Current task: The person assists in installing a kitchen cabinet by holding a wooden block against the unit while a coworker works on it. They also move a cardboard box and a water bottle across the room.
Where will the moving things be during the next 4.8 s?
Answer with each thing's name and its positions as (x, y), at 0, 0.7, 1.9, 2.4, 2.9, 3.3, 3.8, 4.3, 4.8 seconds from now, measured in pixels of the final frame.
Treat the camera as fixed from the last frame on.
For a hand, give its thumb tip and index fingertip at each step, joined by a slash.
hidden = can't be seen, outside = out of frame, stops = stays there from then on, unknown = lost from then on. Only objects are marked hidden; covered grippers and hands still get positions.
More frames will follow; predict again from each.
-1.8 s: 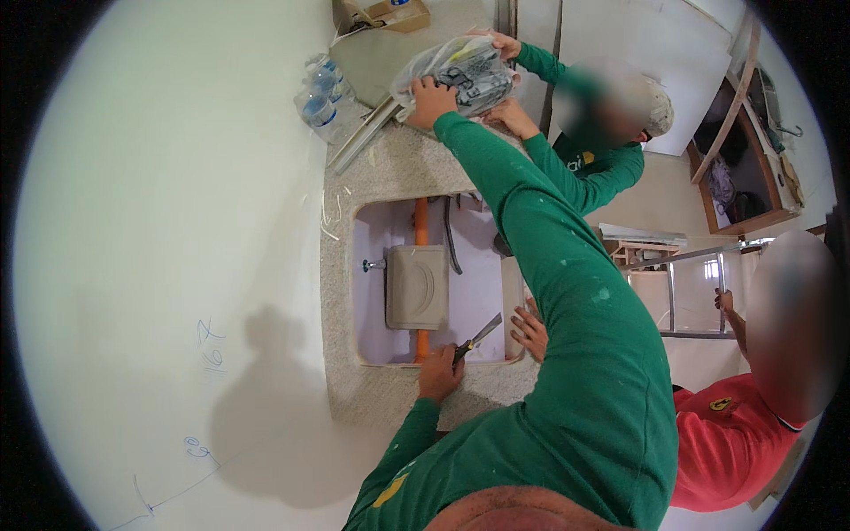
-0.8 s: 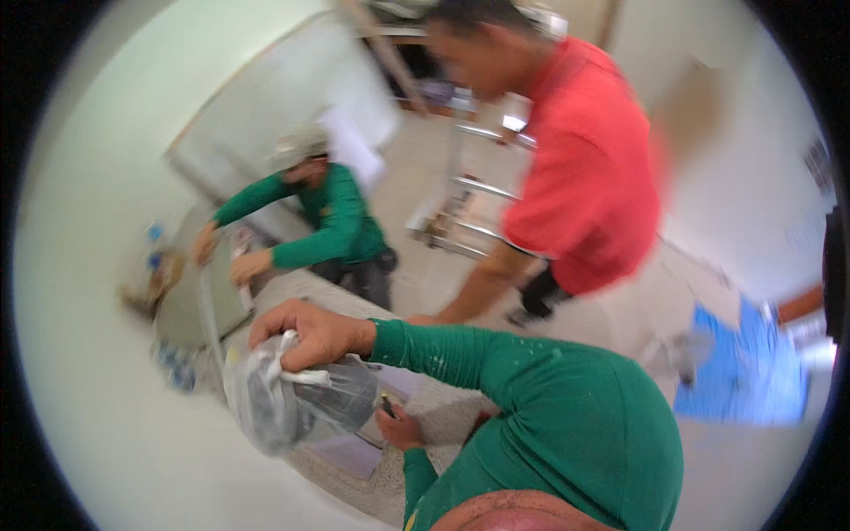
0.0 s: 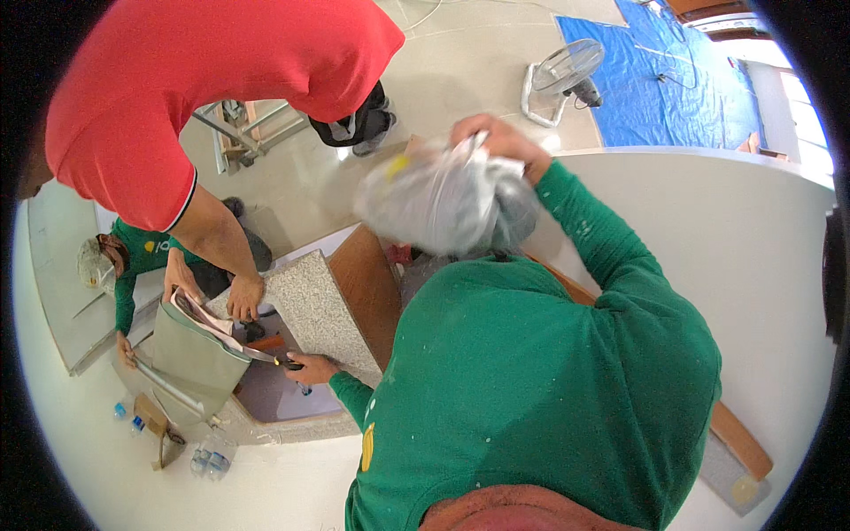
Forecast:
filled translucent plastic bag: (445, 202) (558, 70) outside outside outside outside (621, 18) (647, 39) (655, 29)
putty knife with black and yellow handle: (274, 360) (368, 186) (429, 1) outside (422, 11) outside outside outside outside
left hand: (290, 354)/(292, 363) (372, 195)/(361, 187) (443, 16)/(436, 20) outside/(431, 1) (425, 11)/(419, 19) outside outside outside outside
right hand: (480, 161)/(454, 145) (587, 58)/(578, 51) (515, 6)/(512, 6) outside outside outside (632, 26)/(633, 28) (660, 49)/(658, 52) (656, 27)/(656, 36)

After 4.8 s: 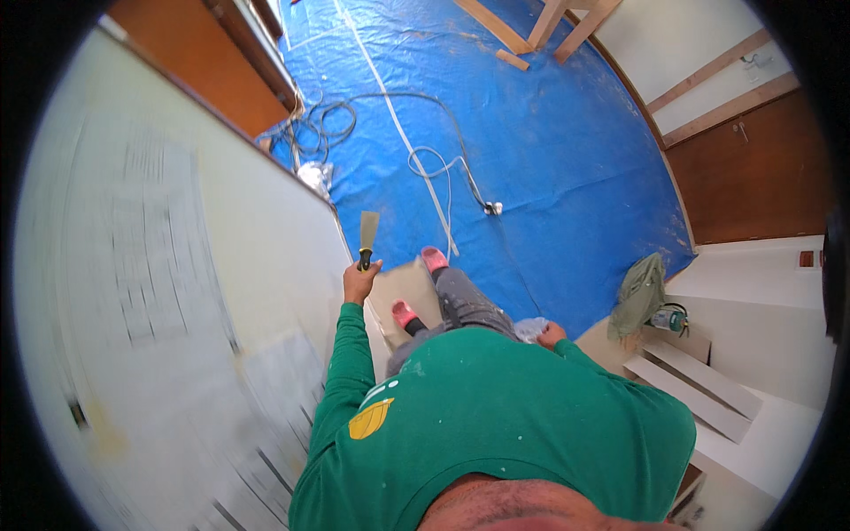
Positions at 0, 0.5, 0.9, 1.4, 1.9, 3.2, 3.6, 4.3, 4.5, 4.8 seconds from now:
filled translucent plastic bag: (530, 329) (505, 207) (485, 102) (458, 43) (438, 6) (258, 69) (248, 90) (175, 231) (183, 262) (183, 262)
putty knife with black and yellow handle: (367, 243) (314, 219) (316, 205) (287, 64) (190, 92) (165, 21) (167, 12) (176, 12) (170, 11) (196, 23)
left hand: (378, 263)/(371, 271) (323, 237)/(316, 246) (326, 213)/(320, 227) (295, 68)/(288, 81) (205, 79)/(205, 96) (149, 39)/(150, 51) (161, 24)/(150, 40) (170, 23)/(162, 36) (162, 27)/(149, 42) (182, 44)/(174, 69)
right hand: (535, 336)/(543, 330) (508, 233)/(517, 228) (492, 135)/(502, 131) (478, 66)/(485, 65) (450, 19)/(452, 17) (273, 68)/(269, 70) (255, 98)/(252, 102) (199, 248)/(195, 262) (244, 233)/(241, 247) (297, 129)/(296, 132)

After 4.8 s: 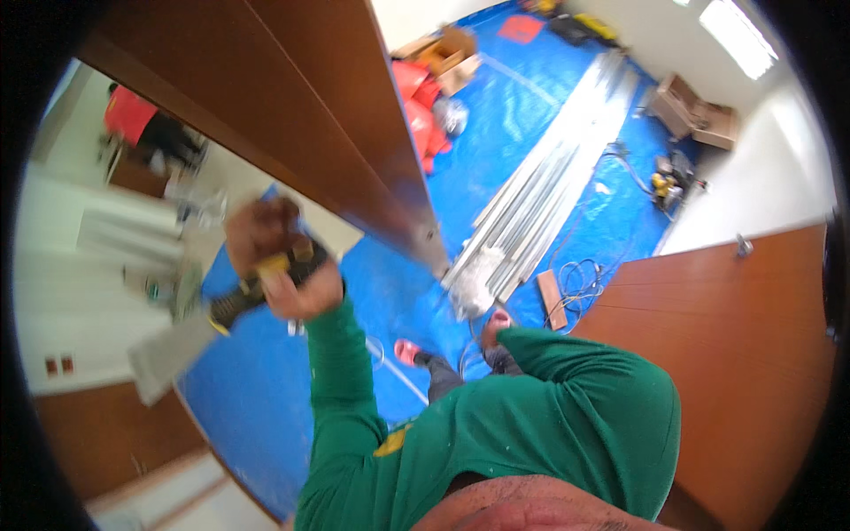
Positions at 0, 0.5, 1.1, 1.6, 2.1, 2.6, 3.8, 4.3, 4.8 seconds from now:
putty knife with black and yellow handle: (223, 313) (296, 376) (311, 411) (280, 330) (240, 288) (208, 246) (172, 178) (168, 150) (167, 114)
left hand: (268, 279)/(268, 224) (317, 377)/(316, 378) (329, 423)/(327, 428) (291, 341)/(288, 347) (249, 290)/(248, 298) (215, 253)/(214, 259) (176, 175)/(176, 180) (171, 145)/(172, 149) (170, 114)/(172, 114)
right hand: (478, 333)/(483, 331) (485, 303)/(493, 298) (414, 278)/(409, 275) (377, 236)/(381, 236) (351, 205)/(355, 206) (339, 182)/(342, 182) (248, 107)/(251, 108) (200, 111)/(205, 113) (161, 116)/(171, 119)

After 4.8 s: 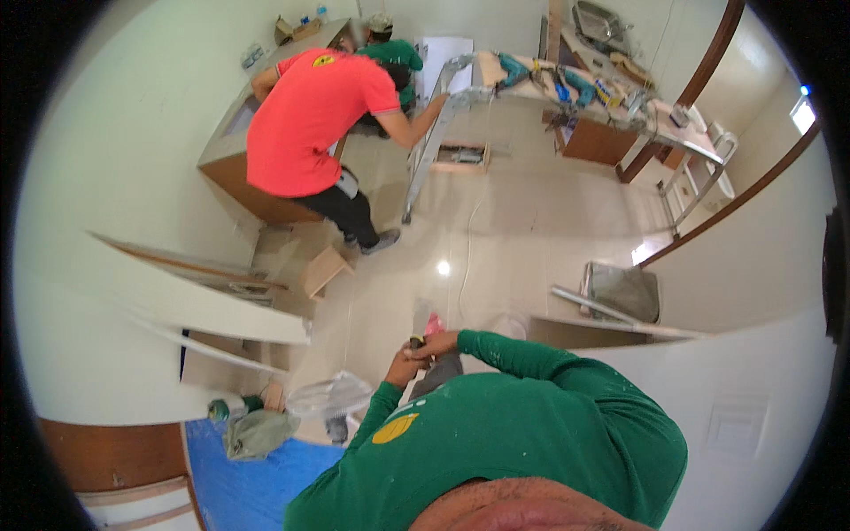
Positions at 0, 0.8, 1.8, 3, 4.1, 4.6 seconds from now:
putty knife with black and yellow handle: (416, 344) (451, 261) (626, 119) hidden hidden hidden
left hand: (424, 363)/(425, 352) (453, 287)/(448, 287) (456, 82)/(452, 85) (472, 84)/(467, 89) stops
right hand: (404, 359)/(415, 366) (440, 263)/(437, 275) (616, 121)/(617, 122) (625, 112)/(630, 111) stops

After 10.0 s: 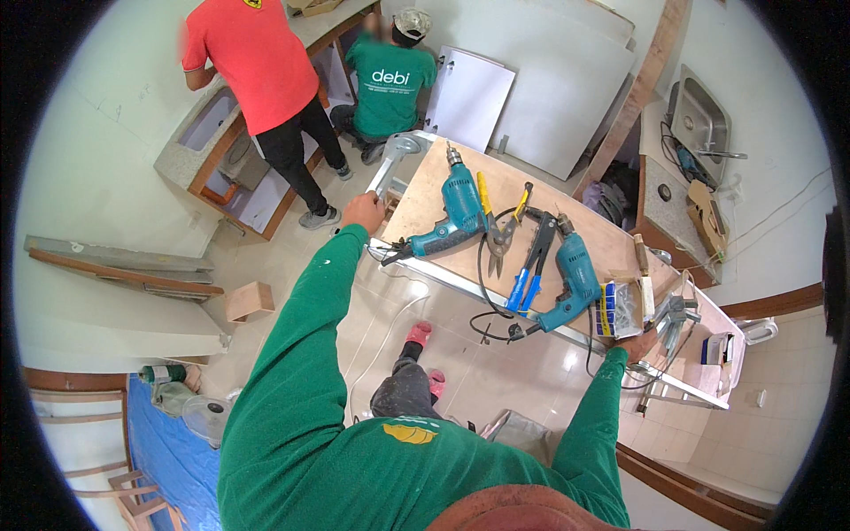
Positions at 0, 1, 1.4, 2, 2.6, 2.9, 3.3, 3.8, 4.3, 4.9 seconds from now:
right hand: (639, 327)/(652, 327) (644, 328)/(653, 327) (643, 327)/(651, 326) (640, 326)/(652, 325) (645, 321)/(654, 325) (646, 320)/(655, 323) (652, 323)/(661, 324) (642, 302)/(653, 303) (660, 325)/(670, 325) (688, 364)/(685, 371)

